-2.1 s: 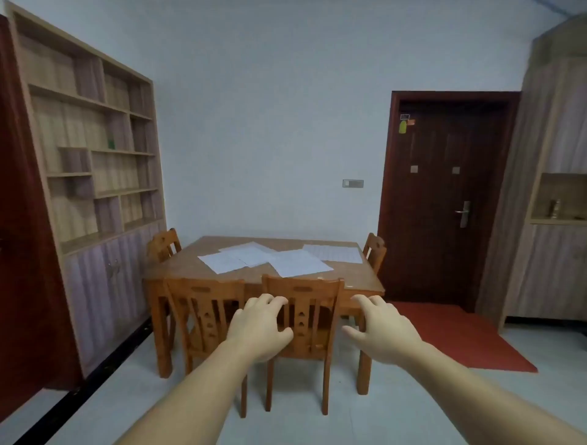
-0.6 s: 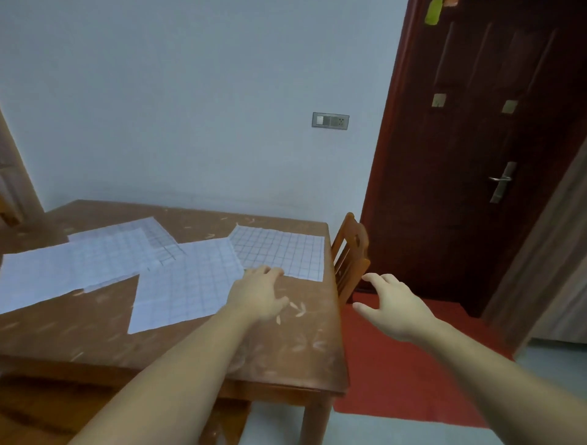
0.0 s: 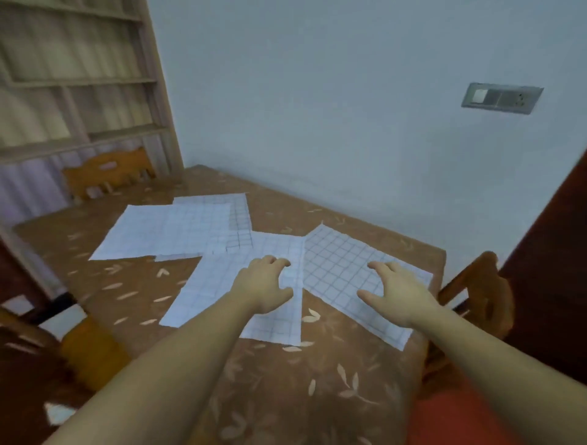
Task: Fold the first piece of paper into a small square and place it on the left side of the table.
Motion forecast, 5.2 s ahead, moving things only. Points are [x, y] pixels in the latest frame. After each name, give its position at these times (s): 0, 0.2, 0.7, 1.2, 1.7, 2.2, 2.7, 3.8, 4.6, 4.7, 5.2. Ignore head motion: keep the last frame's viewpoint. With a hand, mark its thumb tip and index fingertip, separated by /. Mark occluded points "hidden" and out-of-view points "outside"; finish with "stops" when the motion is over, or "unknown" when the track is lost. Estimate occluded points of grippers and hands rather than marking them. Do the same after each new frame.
white grid-patterned sheet: [240, 280] [240, 280] [240, 280] [248, 282] [276, 281] [279, 325] [290, 373] [316, 363] [286, 351] stops
left hand: [293, 284]/[288, 258] [274, 291]/[266, 269] [262, 317]/[251, 294] [255, 320]/[248, 306] [269, 318]/[264, 315] [305, 377]/[300, 384] outside [298, 432]/[294, 443] [241, 386]/[240, 391] [242, 389]/[237, 393] [276, 374]/[261, 364]
right hand: [357, 286]/[370, 258] [330, 280]/[338, 257] [272, 323]/[283, 292] [271, 327]/[270, 322] [323, 297]/[320, 301] [365, 350]/[358, 348] [380, 364]/[373, 370] [368, 317]/[361, 316] [308, 298]/[309, 300] [306, 298]/[312, 303] [307, 294]/[315, 300]

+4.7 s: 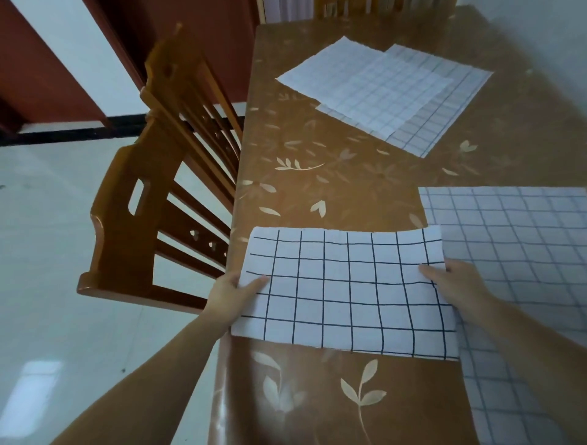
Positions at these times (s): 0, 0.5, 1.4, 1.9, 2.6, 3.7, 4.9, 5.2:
white grid-patterned sheet: [345, 291] [347, 288] [342, 285] [340, 285] [342, 287] [302, 401] [289, 317] [300, 316]
left hand: [265, 276]/[262, 275] [302, 297]/[298, 275] [329, 310]/[323, 273] [313, 315]/[313, 280] [379, 359]/[368, 340] outside [236, 317]/[236, 329] [247, 335]/[241, 302]
right hand: [418, 264]/[422, 275] [424, 260]/[430, 277] [351, 319]/[363, 290] [393, 327]/[403, 288] [460, 355]/[449, 357] outside [343, 323]/[342, 327] [356, 332]/[358, 342]

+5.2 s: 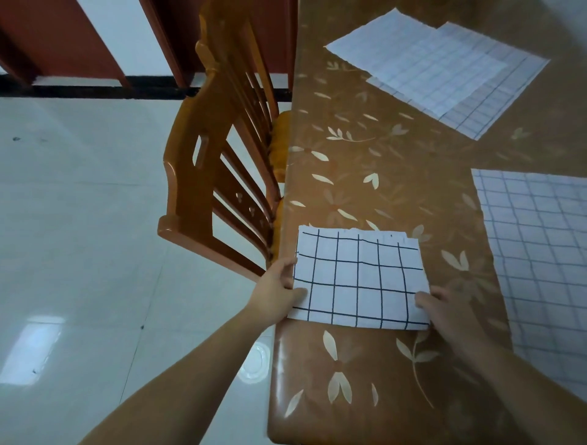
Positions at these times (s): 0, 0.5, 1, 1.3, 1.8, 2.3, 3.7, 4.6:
white grid-patterned sheet: [359, 278] [354, 278] [357, 277] [360, 273] [357, 278] [361, 279] [387, 320] [381, 337]
left hand: [306, 291]/[299, 261] [304, 284]/[290, 253] [355, 309]/[353, 275] [355, 308]/[352, 273] [345, 308]/[336, 269] [375, 340]/[371, 310] [342, 330]/[341, 320] [326, 328]/[317, 317]
right hand: [414, 296]/[413, 306] [408, 295]/[417, 310] [371, 296]/[385, 264] [340, 292]/[346, 258] [401, 301]/[412, 269] [419, 343]/[416, 335] [420, 347]/[415, 325] [419, 341]/[427, 358]

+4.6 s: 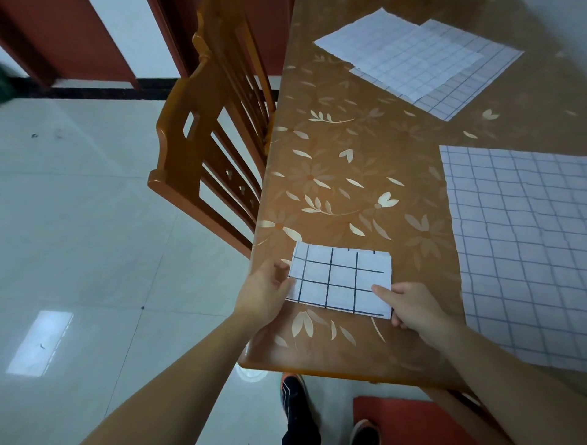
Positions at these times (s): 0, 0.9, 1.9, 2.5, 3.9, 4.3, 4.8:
white grid-patterned sheet: [340, 280] [344, 279] [336, 274] [385, 273] [365, 282] [370, 278] [368, 276]
left hand: [293, 273]/[287, 265] [328, 291]/[328, 255] [324, 309]/[322, 291] [349, 227]/[342, 223] [335, 287]/[344, 295] [346, 289]/[346, 303] [343, 277]/[338, 299]
right hand: [373, 283]/[379, 296] [304, 279]/[312, 250] [343, 319]/[344, 314] [397, 262]/[395, 261] [396, 302]/[391, 300] [401, 291]/[397, 300] [399, 284]/[406, 304]

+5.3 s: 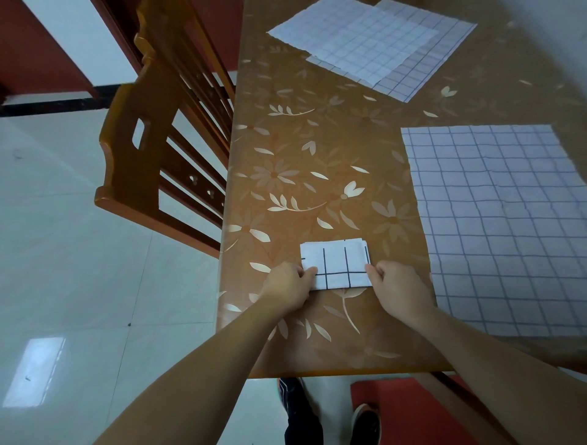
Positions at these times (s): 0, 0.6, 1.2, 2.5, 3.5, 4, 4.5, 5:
white grid-patterned sheet: [336, 264] [338, 266] [338, 264] [359, 284] [237, 284] [222, 223] [286, 175] [299, 212]
left hand: [314, 265]/[307, 292] [324, 263]/[312, 264] [342, 275]/[332, 240] [349, 287]/[323, 236] [107, 346]/[128, 342] [117, 216]/[129, 219] [224, 122]/[217, 127] [253, 145]/[266, 151]
right hand: [368, 263]/[378, 285] [367, 265]/[381, 286] [332, 268]/[342, 235] [380, 273]/[370, 271] [208, 327]/[195, 325] [198, 234]/[191, 230] [268, 164]/[268, 162] [258, 192]/[270, 186]

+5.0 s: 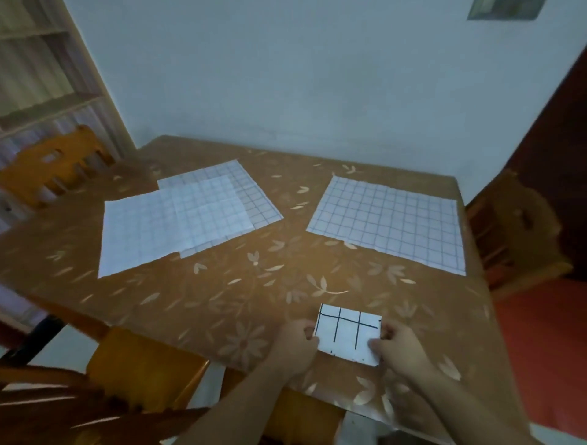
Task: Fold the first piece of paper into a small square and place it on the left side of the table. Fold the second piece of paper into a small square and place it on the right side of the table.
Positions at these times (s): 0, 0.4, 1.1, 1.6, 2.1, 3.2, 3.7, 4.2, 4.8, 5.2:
white grid-patterned sheet: [349, 335] [327, 351] [338, 347] [322, 345] stops
white grid-patterned sheet: [390, 220] [390, 220] [390, 220] [390, 220] [390, 220] [390, 220] [395, 217] [394, 211] [410, 216] [425, 218]
left hand: [314, 335]/[318, 327] [301, 344]/[302, 340] [355, 349]/[344, 321] [493, 353]/[472, 321] [557, 293]/[525, 269] [454, 239]/[438, 240] [472, 248]/[441, 238] [464, 236]/[441, 235] [469, 243]/[467, 249] [456, 228]/[454, 231]
right hand: [375, 348]/[369, 334] [352, 351]/[348, 345] [446, 349]/[440, 331] outside outside [448, 208]/[434, 204] [466, 222]/[445, 219] [453, 211]/[456, 209] [466, 196]/[470, 198] [459, 179]/[453, 182]

